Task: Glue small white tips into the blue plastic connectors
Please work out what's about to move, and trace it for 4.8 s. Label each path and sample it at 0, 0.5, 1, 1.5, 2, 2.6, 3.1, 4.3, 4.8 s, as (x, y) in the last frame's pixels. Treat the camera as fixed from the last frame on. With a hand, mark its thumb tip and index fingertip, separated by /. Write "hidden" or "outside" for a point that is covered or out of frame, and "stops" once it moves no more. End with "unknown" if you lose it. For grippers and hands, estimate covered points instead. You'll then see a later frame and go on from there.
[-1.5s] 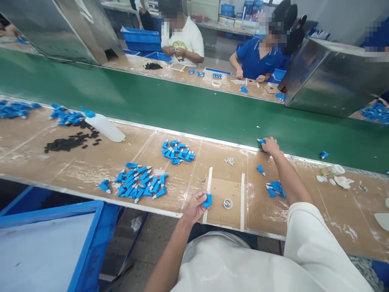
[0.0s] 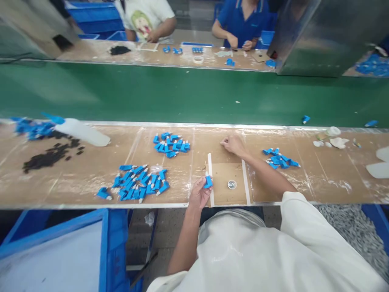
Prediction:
blue plastic connector: (208, 182) (206, 182) (222, 177) (229, 178) (228, 179) (226, 179) (224, 176) (176, 156) hidden
small white tip: hidden hidden (237, 170) (237, 175) (233, 175) (228, 174) hidden hidden hidden
left hand: (207, 178)/(207, 178) (206, 178)/(206, 179) (221, 171)/(222, 172) (227, 172)/(228, 175) (226, 174)/(227, 175) (223, 174)/(226, 174) (224, 174)/(225, 171) (182, 158)/(182, 160) (186, 155)/(187, 157)
right hand: (222, 143)/(222, 146) (222, 146)/(221, 147) (239, 170)/(237, 169) (240, 176)/(236, 172) (234, 176)/(234, 174) (228, 175)/(229, 176) (224, 174)/(228, 172) (250, 164)/(245, 161) (261, 133)/(260, 132)

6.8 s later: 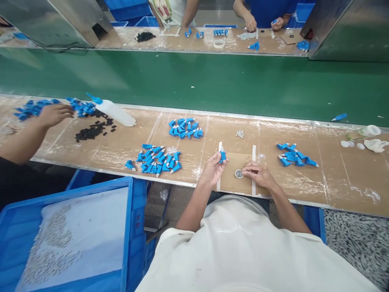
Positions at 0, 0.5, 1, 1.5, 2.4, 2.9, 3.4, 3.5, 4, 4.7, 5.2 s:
blue plastic connector: (222, 157) (218, 157) (217, 158) (218, 158) (232, 161) (230, 161) (230, 160) (230, 160) (224, 158) (223, 160) (220, 161)
blue plastic connector: (340, 118) (340, 118) (340, 118) (340, 118) (340, 118) (340, 118) (340, 118) (340, 118) (340, 118) (282, 114) (271, 135)
thin wooden glue stick: (243, 171) (244, 171) (243, 170) (241, 170) (245, 163) (243, 161) (242, 162) (242, 162) (245, 162) hidden hidden
left hand: (222, 154)/(221, 152) (219, 155)/(218, 155) (219, 155)/(217, 156) (219, 157)/(216, 157) (237, 162)/(233, 166) (237, 162)/(233, 167) (238, 163)/(235, 166) (238, 163)/(235, 166) (231, 161)/(228, 163) (226, 162)/(223, 163) (225, 162)/(223, 163)
right hand: (241, 172)/(240, 173) (241, 173)/(241, 171) (242, 170)/(241, 173) (241, 169)/(242, 173) (254, 160)/(252, 161) (249, 161)/(245, 164) (248, 163)/(243, 164) (248, 163)/(243, 164) (251, 161)/(249, 161) (279, 117)/(280, 111) (269, 136)/(269, 135)

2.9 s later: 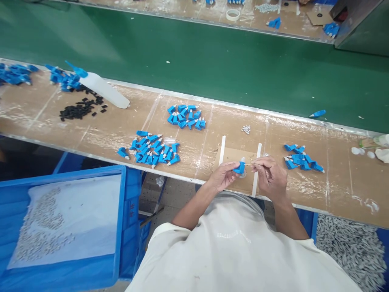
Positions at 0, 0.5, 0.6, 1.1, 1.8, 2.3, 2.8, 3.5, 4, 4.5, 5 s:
blue plastic connector: (240, 168) (240, 168) (240, 168) (234, 164) (228, 163) (227, 164) (225, 167) (221, 166) (222, 166) (221, 162) (221, 157)
blue plastic connector: (318, 114) (318, 114) (318, 114) (318, 114) (297, 111) (280, 133) hidden hidden hidden hidden (276, 140)
left hand: (242, 162)/(237, 167) (243, 164)/(239, 166) (243, 164)/(239, 166) (235, 160)/(231, 162) (229, 160)/(226, 161) (229, 160)/(226, 162) (226, 163)/(223, 165) (222, 162)/(220, 164) (222, 161)/(219, 164) (221, 158)/(220, 160) (221, 152)/(220, 157)
right hand: (257, 165)/(252, 167) (255, 166)/(250, 168) (255, 166)/(250, 168) (259, 164)/(256, 163) (292, 115)/(295, 107) (277, 135)/(278, 133) (253, 127)/(249, 131) (251, 124)/(247, 126) (250, 124)/(246, 127) (250, 122)/(250, 125) (239, 144)/(240, 144)

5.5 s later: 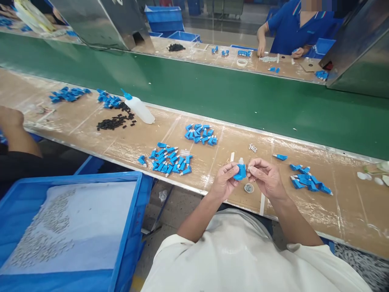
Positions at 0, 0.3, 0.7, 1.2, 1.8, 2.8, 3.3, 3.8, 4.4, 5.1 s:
small white tip: (248, 167) (248, 167) (254, 165) (248, 176) (248, 176) (246, 176) (244, 173) hidden hidden hidden
left hand: (239, 166)/(238, 171) (237, 165)/(236, 170) (237, 165)/(234, 169) (240, 170)/(241, 175) (240, 168)/(238, 173) (239, 173)/(239, 174) (239, 175)/(239, 173) (238, 174)/(239, 172) (240, 174)/(241, 175) (242, 174)/(243, 177)
right hand: (251, 168)/(248, 168) (251, 165)/(250, 165) (256, 164)/(253, 165) (250, 176)/(248, 177) (250, 175)/(249, 176) (248, 175)/(245, 179) (245, 173)/(244, 177) (243, 171)/(243, 175) (245, 175)/(243, 172) (247, 176)/(239, 170)

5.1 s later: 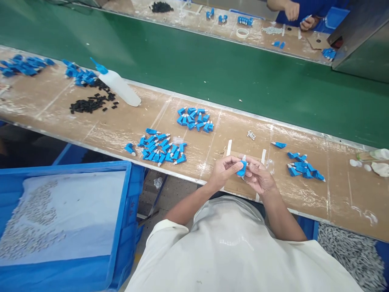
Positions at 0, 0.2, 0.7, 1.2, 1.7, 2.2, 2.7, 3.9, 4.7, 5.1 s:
blue plastic connector: (242, 169) (242, 168) (168, 105) hidden hidden hidden hidden hidden hidden hidden
blue plastic connector: (280, 145) (280, 145) (280, 145) (280, 145) (285, 149) (319, 181) (302, 181) (231, 162) (240, 170) (248, 178)
thin wooden glue stick: hidden hidden hidden hidden hidden hidden hidden (251, 173) (256, 176) (260, 176)
left hand: (242, 164)/(242, 166) (244, 164)/(241, 169) (178, 103)/(174, 110) (191, 101)/(187, 111) (279, 152)/(282, 149) (300, 176)/(306, 178) (298, 185)/(295, 174) (231, 159)/(230, 156) (238, 167)/(236, 166) (248, 173)/(249, 175)
right hand: (247, 166)/(239, 159) (247, 166)/(240, 161) (256, 166)/(250, 162) (315, 179)/(310, 176) (329, 201)/(313, 195) (318, 183)/(296, 168) (295, 188)/(285, 172) (251, 172)/(248, 174) (263, 171)/(261, 174) (273, 173)/(269, 173)

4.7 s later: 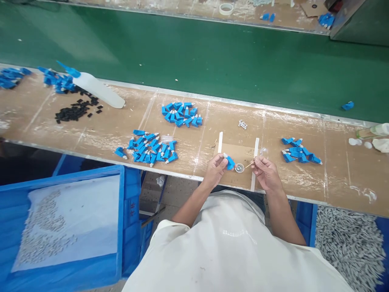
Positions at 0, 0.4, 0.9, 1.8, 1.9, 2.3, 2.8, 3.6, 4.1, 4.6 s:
blue plastic connector: (230, 162) (238, 170) (241, 172) (239, 171) (239, 172) (237, 172) (234, 172) (217, 160) stops
blue plastic connector: (348, 105) (348, 105) (348, 105) (348, 105) (348, 105) (348, 105) (348, 105) (348, 105) (301, 98) (294, 126)
left hand: (227, 159)/(227, 158) (237, 165)/(241, 166) (240, 167)/(242, 169) (239, 168)/(242, 166) (239, 168)/(242, 166) (238, 168)/(241, 165) (236, 167)/(240, 166) (218, 155)/(219, 157) (217, 157)/(217, 160) (216, 157)/(215, 158)
right hand: (254, 160)/(254, 163) (262, 162)/(260, 162) (258, 167)/(254, 166) (252, 167)/(249, 168) (252, 167)/(249, 168) (251, 168)/(247, 170) (249, 167)/(247, 168) (243, 164)/(240, 162) (298, 104)/(301, 96) (284, 130)/(282, 130)

